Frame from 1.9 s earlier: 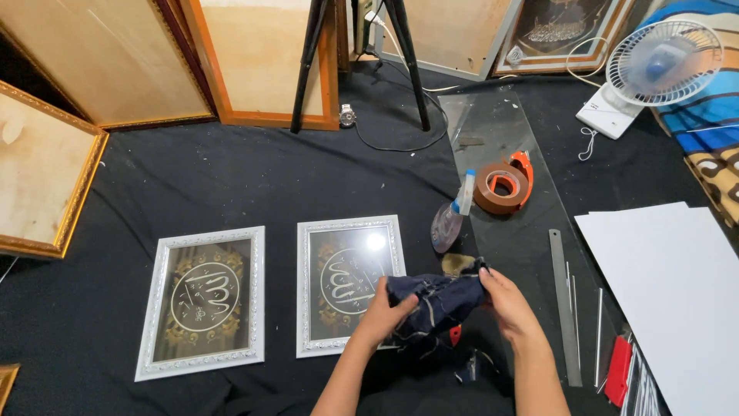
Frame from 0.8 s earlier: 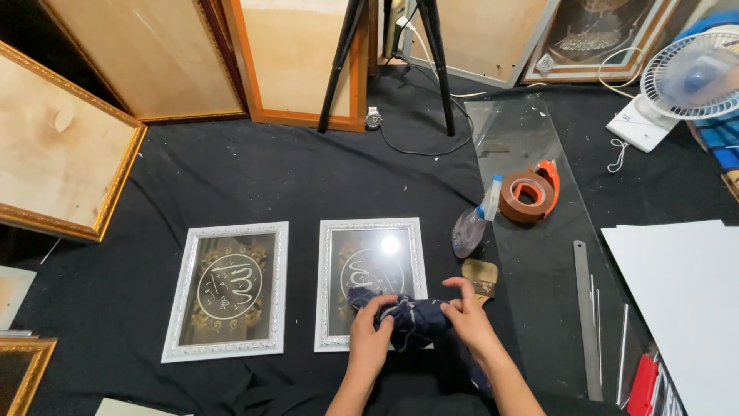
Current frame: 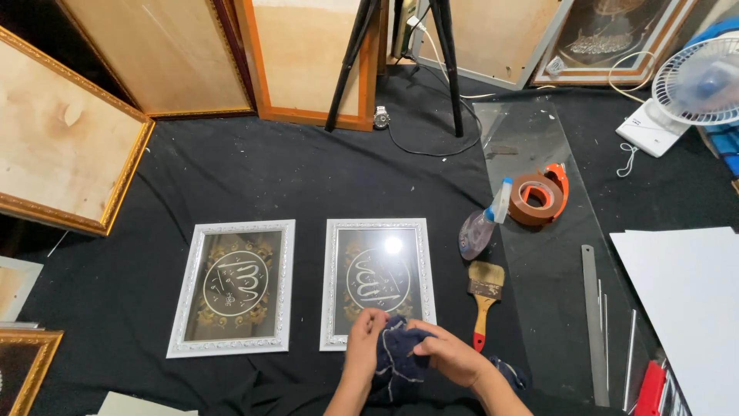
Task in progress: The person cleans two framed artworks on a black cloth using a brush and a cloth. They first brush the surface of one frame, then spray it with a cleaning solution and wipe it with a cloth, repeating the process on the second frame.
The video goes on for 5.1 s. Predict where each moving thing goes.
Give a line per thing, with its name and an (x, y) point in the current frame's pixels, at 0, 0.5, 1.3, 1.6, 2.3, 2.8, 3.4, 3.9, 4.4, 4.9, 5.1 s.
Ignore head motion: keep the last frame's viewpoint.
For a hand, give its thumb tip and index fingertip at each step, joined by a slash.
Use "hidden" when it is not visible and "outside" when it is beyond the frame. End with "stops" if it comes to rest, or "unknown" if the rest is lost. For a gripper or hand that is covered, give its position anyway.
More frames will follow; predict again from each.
dark blue cloth: (398, 352) (380, 345) (402, 284) (361, 276) (373, 313) (369, 319) (358, 323) (348, 308) (358, 289) (383, 260) (352, 264)
left hand: (383, 314)/(388, 321) (367, 326)/(370, 328) (339, 352)/(317, 305) (341, 352)/(316, 297) (354, 359)/(328, 298) (337, 312)/(329, 292) stops
right hand: (415, 345)/(411, 341) (377, 374)/(375, 338) (397, 301)/(401, 277) (352, 290)/(353, 267) (380, 334)/(366, 312) (362, 343)/(346, 325) (354, 343)/(347, 321) (348, 324)/(346, 305) (352, 304)/(358, 285) (378, 273)/(381, 254) (348, 272)/(347, 261)

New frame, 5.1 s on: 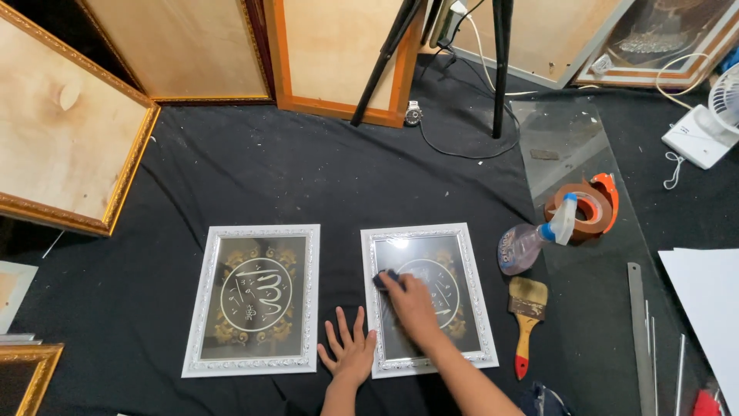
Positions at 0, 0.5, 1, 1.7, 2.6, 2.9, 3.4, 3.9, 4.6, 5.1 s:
dark blue cloth: (387, 280) (377, 258) (387, 243) (377, 240) (384, 244) (395, 344) (383, 246) (405, 340) (392, 316) (434, 266)
right hand: (383, 289)/(380, 275) (381, 274)/(374, 253) (388, 259)/(381, 241) (383, 249)/(376, 234) (389, 253)/(382, 238) (402, 362)/(390, 341) (397, 250)/(383, 236) (413, 353)/(394, 343) (397, 333)/(385, 317) (441, 283)/(434, 262)

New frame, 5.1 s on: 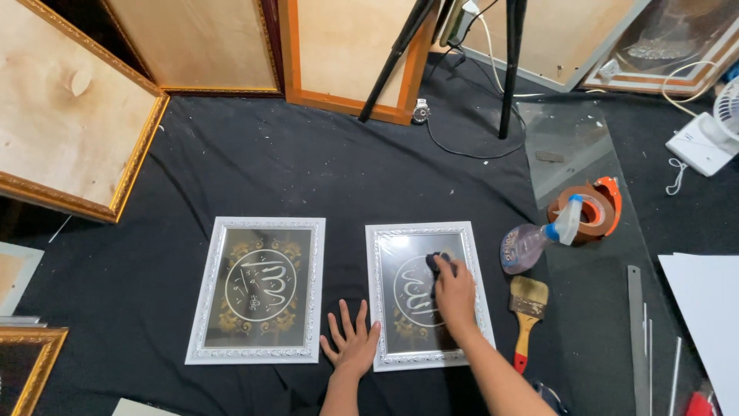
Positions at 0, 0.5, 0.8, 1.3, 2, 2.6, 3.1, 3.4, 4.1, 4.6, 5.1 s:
dark blue cloth: (438, 262) (470, 313) (466, 323) (461, 351) (456, 362) (461, 347) (460, 336) (391, 367) (403, 313) (378, 309) (365, 281)
white-framed calligraphy artwork: (426, 292) (426, 292) (422, 301) (430, 332) (413, 343) (415, 330) (423, 336) (424, 344) (419, 338) (419, 334) (419, 329)
left hand: (377, 321)/(363, 302) (376, 326)/(366, 307) (374, 332)/(360, 323) (396, 370)/(395, 348) (378, 396)/(377, 371) (370, 364)/(365, 356) (373, 360)/(374, 350) (364, 354)/(382, 348) (366, 350)/(367, 341) (365, 345)/(370, 336) (367, 340)/(368, 331)
right hand: (443, 279)/(437, 258) (475, 329)/(472, 308) (471, 339)/(471, 316) (468, 363)/(461, 342) (463, 374)/(461, 353) (467, 362)/(469, 341) (465, 351)/(464, 328) (387, 388)/(383, 359) (414, 324)/(401, 303) (391, 319)/(379, 301) (373, 295)/(365, 275)

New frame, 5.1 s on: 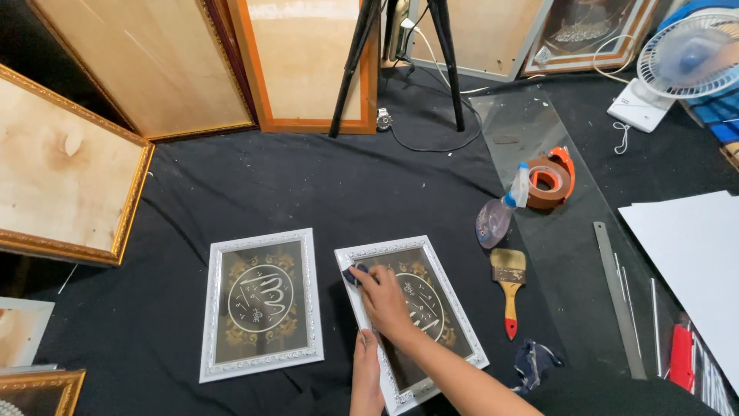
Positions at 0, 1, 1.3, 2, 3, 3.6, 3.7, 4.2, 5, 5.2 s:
dark blue cloth: (354, 274) (421, 248) (430, 270) (459, 345) (378, 334) (356, 252) (359, 252) (423, 247) (467, 336) (449, 348)
left hand: (365, 326)/(367, 322) (362, 324)/(369, 318) (363, 323)/(362, 324) (363, 327)/(361, 324) (355, 326)/(355, 315) (364, 321)/(359, 309) (364, 319)/(359, 310) (360, 319)/(358, 306) (362, 323)/(357, 316) (363, 322)/(356, 317)
right hand: (365, 286)/(354, 268) (428, 255)/(426, 241) (435, 271)/(433, 258) (466, 354)/(463, 344) (388, 345)/(383, 331) (362, 259)/(354, 251) (369, 258)/(359, 251) (429, 249)/(425, 239) (474, 344)/(471, 339) (460, 355)/(452, 351)

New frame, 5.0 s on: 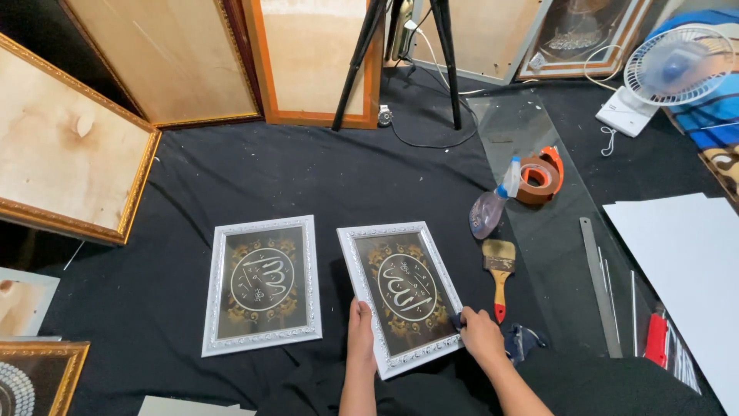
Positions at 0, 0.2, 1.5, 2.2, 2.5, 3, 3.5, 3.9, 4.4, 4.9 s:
dark blue cloth: (460, 320) (442, 331) (381, 233) (408, 250) (387, 272) (423, 292) (438, 306) (441, 327) (421, 339) (408, 343)
right hand: (466, 327)/(463, 323) (452, 337)/(445, 333) (389, 243)/(380, 235) (411, 262)/(406, 246) (392, 285)/(388, 273) (422, 302)/(419, 287) (449, 322)/(438, 307) (460, 335)/(449, 334) (440, 346)/(428, 346) (426, 352)/(414, 351)

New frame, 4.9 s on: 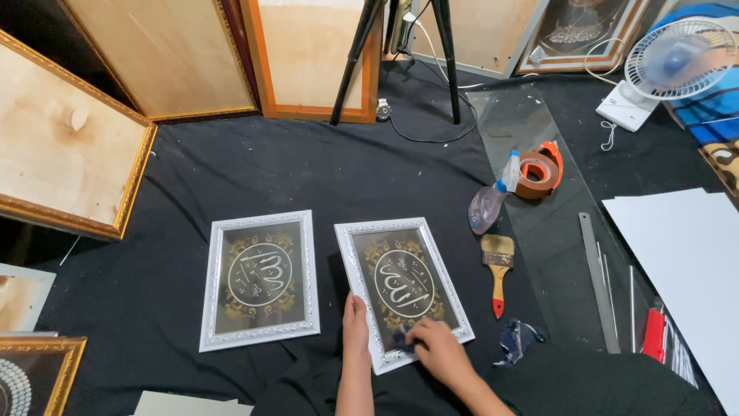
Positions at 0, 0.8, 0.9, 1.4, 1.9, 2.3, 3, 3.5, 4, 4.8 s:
dark blue cloth: (403, 337) (388, 341) (384, 335) (365, 253) (375, 225) (392, 225) (439, 272) (462, 316) (399, 332) (453, 312)
right hand: (421, 346)/(410, 344) (396, 351)/(389, 348) (391, 344)/(385, 340) (368, 259)/(364, 252) (379, 231)/(374, 226) (400, 232)/(393, 225) (438, 270)/(438, 261) (468, 323)/(464, 323) (415, 347)/(406, 342) (458, 313)/(454, 302)

